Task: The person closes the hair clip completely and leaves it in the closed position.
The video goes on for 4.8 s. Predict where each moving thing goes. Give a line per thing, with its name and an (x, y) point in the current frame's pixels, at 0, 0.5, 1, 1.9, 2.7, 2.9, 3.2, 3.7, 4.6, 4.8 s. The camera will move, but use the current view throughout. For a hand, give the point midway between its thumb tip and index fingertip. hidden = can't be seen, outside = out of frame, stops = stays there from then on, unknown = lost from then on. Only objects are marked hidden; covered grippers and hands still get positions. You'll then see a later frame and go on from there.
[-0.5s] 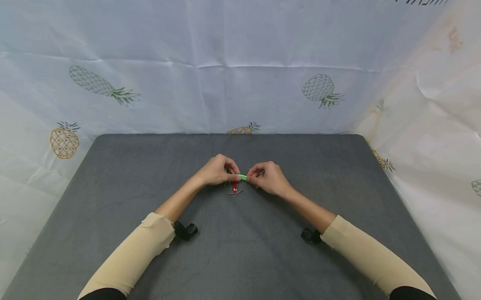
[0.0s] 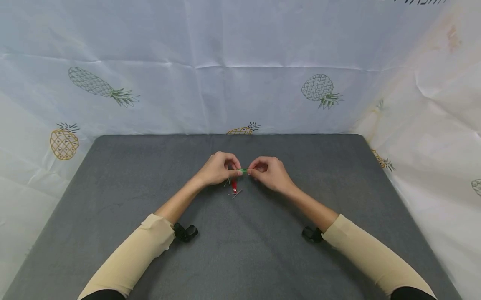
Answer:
green snap hair clip: (244, 171) (244, 168) (245, 168) (245, 165) (245, 164) (245, 164) (244, 162) (243, 161) (241, 164) (241, 164)
left hand: (240, 173) (241, 169) (241, 170) (241, 167) (238, 166) (238, 164) (238, 163) (236, 163) (233, 166) (233, 167)

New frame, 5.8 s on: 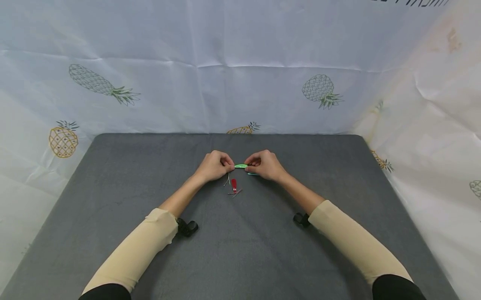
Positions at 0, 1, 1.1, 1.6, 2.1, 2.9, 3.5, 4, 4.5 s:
left hand: (232, 168) (232, 168) (232, 168) (230, 169) (227, 173) (225, 186) (222, 185) (225, 182) (228, 179)
right hand: (245, 168) (244, 167) (244, 167) (239, 165) (232, 170) (227, 174) (228, 175) (230, 174) (234, 172)

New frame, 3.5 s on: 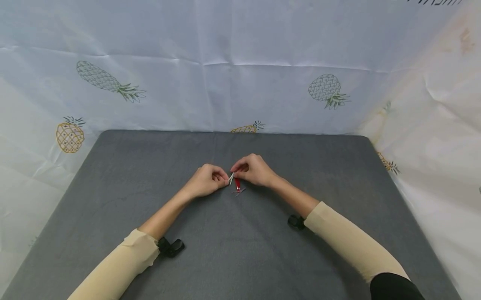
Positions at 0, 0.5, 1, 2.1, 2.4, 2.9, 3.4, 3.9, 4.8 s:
cream snap hair clip: (232, 178) (234, 176) (236, 174) (241, 160) stops
left hand: (226, 184) (229, 181) (232, 178) (237, 161) stops
right hand: (232, 174) (234, 173) (239, 172) (245, 161) (246, 161) (246, 161) (246, 161) stops

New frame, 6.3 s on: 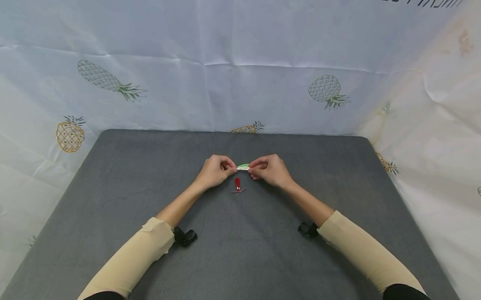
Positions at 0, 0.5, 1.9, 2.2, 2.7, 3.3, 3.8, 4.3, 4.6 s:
left hand: (235, 170) (235, 172) (236, 173) (236, 174) (235, 178) (233, 185) (232, 193) (233, 198) (233, 198)
right hand: (249, 170) (249, 171) (247, 171) (247, 172) (245, 175) (246, 183) (246, 189) stops

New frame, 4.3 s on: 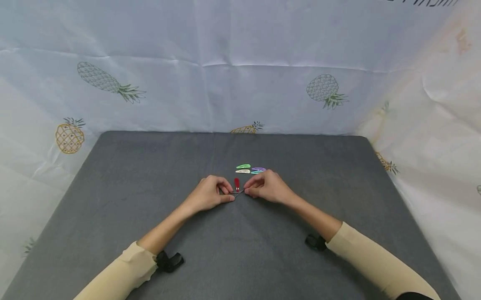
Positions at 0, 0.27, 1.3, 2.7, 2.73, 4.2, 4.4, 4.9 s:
pink snap hair clip: (238, 193) (238, 192) (238, 192) (238, 188) (238, 187) (240, 178) stops
left hand: (232, 198) (232, 198) (231, 198) (231, 194) (230, 193) (233, 184) stops
right hand: (245, 192) (244, 192) (244, 192) (243, 187) (243, 187) (244, 182) stops

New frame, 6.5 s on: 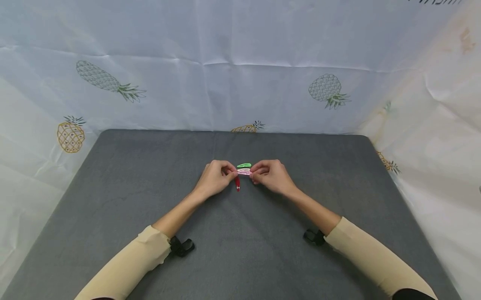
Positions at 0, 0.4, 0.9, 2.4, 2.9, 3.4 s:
right hand: (251, 175) (251, 176) (251, 177) (251, 177) (249, 178) (241, 183)

